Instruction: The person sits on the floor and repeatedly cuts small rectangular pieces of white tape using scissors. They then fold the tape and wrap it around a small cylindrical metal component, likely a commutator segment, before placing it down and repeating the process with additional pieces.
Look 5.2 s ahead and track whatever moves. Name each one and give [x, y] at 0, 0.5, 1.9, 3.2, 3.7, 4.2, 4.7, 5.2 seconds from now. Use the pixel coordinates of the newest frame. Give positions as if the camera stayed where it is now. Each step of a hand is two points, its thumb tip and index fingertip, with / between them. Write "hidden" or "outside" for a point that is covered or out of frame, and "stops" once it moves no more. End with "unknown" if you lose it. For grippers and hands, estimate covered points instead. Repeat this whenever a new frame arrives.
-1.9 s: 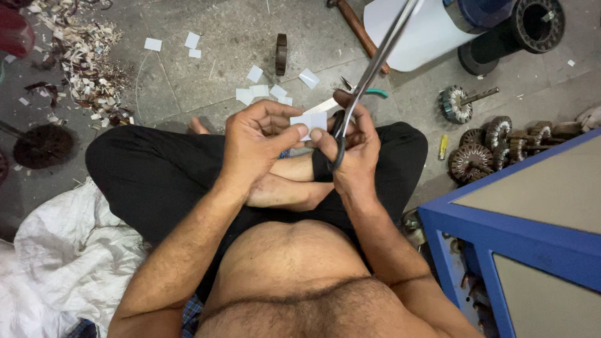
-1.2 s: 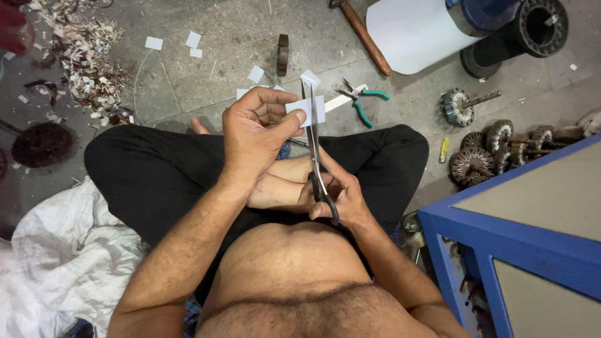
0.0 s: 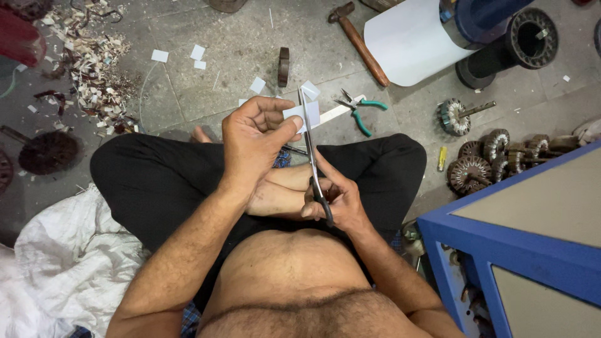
large black-handled scissors: [310, 152] [310, 154] [335, 82] stops
white rectangular tape piece: [297, 116] [294, 118] [252, 101] [243, 105] [242, 106] [239, 105] [244, 96] [239, 91]
white square tape piece: [280, 99] [280, 99] [280, 99] [281, 100] [288, 112] [294, 110] [300, 107] [300, 107]
left hand: [297, 119]/[292, 105] [296, 120]/[291, 106] [251, 101]/[250, 93] [241, 104]/[241, 96] [237, 104]/[235, 96] [233, 107]/[230, 94] [240, 104]/[237, 92] [247, 110]/[242, 93]
right hand: [302, 212]/[315, 150] [300, 209]/[314, 151] [331, 113]/[334, 83] [295, 119]/[286, 104] [292, 121]/[290, 106] [298, 113]/[294, 99] [313, 107]/[309, 100] [326, 107]/[325, 100]

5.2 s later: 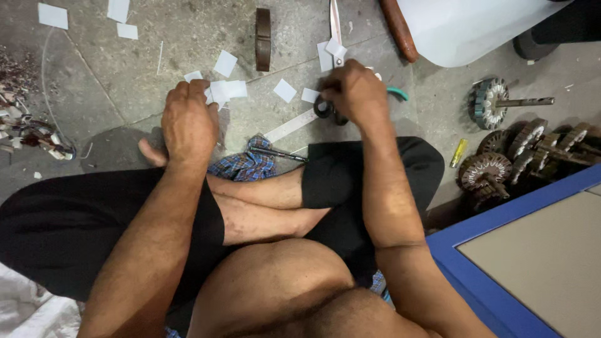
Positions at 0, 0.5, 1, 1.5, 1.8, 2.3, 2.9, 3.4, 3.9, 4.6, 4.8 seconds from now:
brown cylindrical metal ring: [263, 39] [263, 39] [263, 39] [263, 39] [263, 39] [263, 39] [270, 44] [268, 45] [273, 49] stops
small white tape piece: [310, 95] [310, 86] [318, 78] [268, 98] [272, 103] [293, 75] [276, 57] [277, 58] [278, 61] hidden hidden
left hand: [216, 108]/[206, 86] [235, 100]/[229, 89] [252, 106]/[248, 99] [263, 97]/[264, 96] [268, 102]/[266, 98] [276, 86]/[258, 71] [272, 79]/[266, 62] [268, 80]/[260, 41] [255, 65]/[261, 55] [255, 81]/[263, 54] [275, 94]/[265, 60]
right hand: [327, 96]/[327, 85] [313, 95]/[311, 80] [321, 87]/[322, 70] [281, 119]/[279, 106] [277, 123]/[275, 88] [298, 83]/[300, 71] [281, 63]/[280, 55] [278, 69]/[284, 43] [283, 67]/[284, 62] stops

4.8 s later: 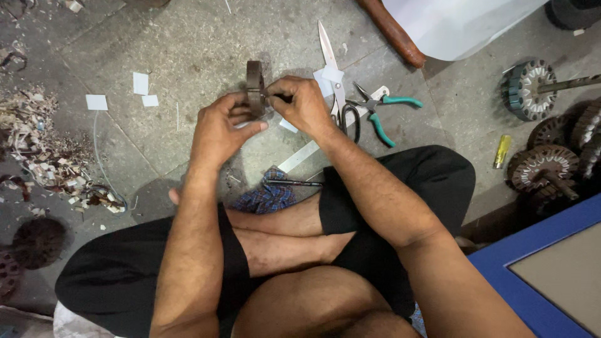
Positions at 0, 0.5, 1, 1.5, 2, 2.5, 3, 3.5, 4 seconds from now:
brown cylindrical metal ring: [255, 87] [255, 84] [254, 88] [254, 85] [253, 82] [256, 83] [254, 81] [241, 87] [241, 87]
left hand: [264, 127]/[251, 99] [266, 116]/[254, 99] [244, 96]/[250, 96] [246, 92]/[251, 92] [243, 89]/[250, 85] [264, 122]/[254, 104] [262, 114]/[249, 103] [193, 117]/[179, 96] [228, 214]/[221, 198]
right hand: [272, 101]/[270, 93] [271, 102]/[267, 95] [266, 89]/[274, 100] [267, 87]/[273, 92] [268, 84]/[271, 91] [277, 94]/[269, 90] [275, 97]/[266, 96] [296, 135]/[268, 112] [293, 136]/[262, 101]

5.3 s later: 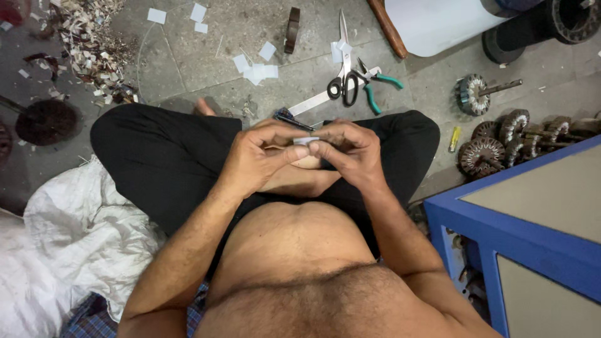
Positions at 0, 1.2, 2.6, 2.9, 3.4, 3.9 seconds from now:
white square tape piece: [305, 141] [308, 156] [323, 151] [325, 141] [323, 149] [327, 148]
left hand: [301, 149]/[303, 135] [303, 153]/[305, 143] [316, 153]/[318, 142] [310, 149]/[313, 135] [317, 153]/[319, 140] [318, 153]/[319, 141]
right hand: [313, 146]/[315, 137] [315, 155]/[316, 145] [330, 145]/[332, 140] [334, 151]/[339, 132] [330, 150]/[331, 139] [329, 149]/[335, 141]

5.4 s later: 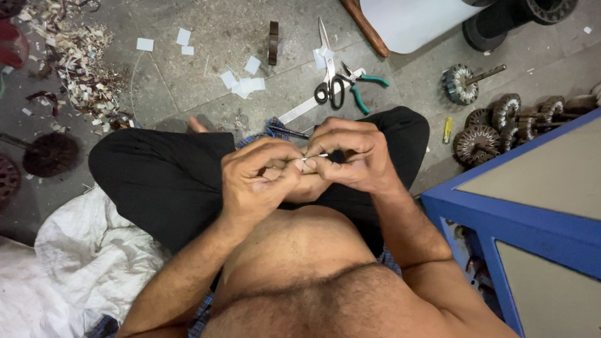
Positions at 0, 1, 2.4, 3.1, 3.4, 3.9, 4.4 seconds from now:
teal-handled pliers: [353, 79] [353, 79] [353, 79] [353, 79] [352, 80] [338, 79] [323, 77]
white square tape piece: [308, 160] [307, 156] [312, 155] [295, 89] [292, 75] [288, 71] [293, 74]
left hand: [297, 162]/[295, 153] [297, 159]/[296, 149] [299, 160]/[299, 149] [293, 100]/[292, 94] [291, 83]/[288, 81] [288, 83]/[290, 79] [288, 90]/[295, 81]
right hand: [310, 162]/[310, 152] [313, 159]/[314, 149] [323, 150]/[325, 146] [340, 93]/[346, 75] [354, 81]/[355, 69] [329, 74]/[323, 64] [321, 80]/[315, 69]

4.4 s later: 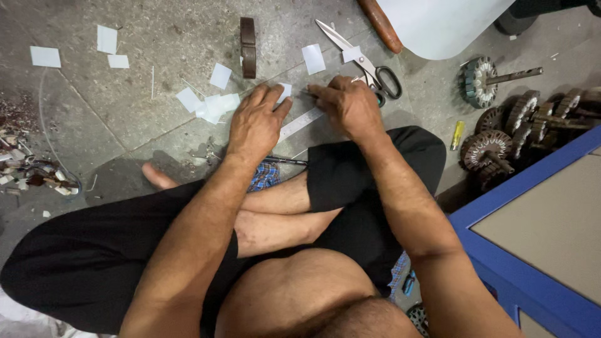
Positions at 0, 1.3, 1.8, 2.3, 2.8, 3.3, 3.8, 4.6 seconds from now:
teal-handled pliers: [324, 99] [317, 99] [312, 113] [325, 101] [318, 101] [313, 117] [311, 115] [364, 93]
white square tape piece: [284, 92] [289, 97] [292, 96] [288, 96] [294, 94] [295, 94] [297, 93] hidden
left hand: [279, 114]/[287, 101] [282, 118]/[292, 105] [282, 113]/[287, 100] [290, 109]/[285, 105] [293, 109]/[292, 101] [292, 104]/[292, 98] [291, 105]/[291, 99] [293, 99]/[299, 74]
right hand: [321, 102]/[313, 88] [314, 99]/[311, 89] [310, 116]/[305, 108] [321, 103]/[320, 92] [315, 105]/[311, 95] [315, 120]/[308, 111] [313, 121]/[308, 112] [325, 112]/[323, 83]

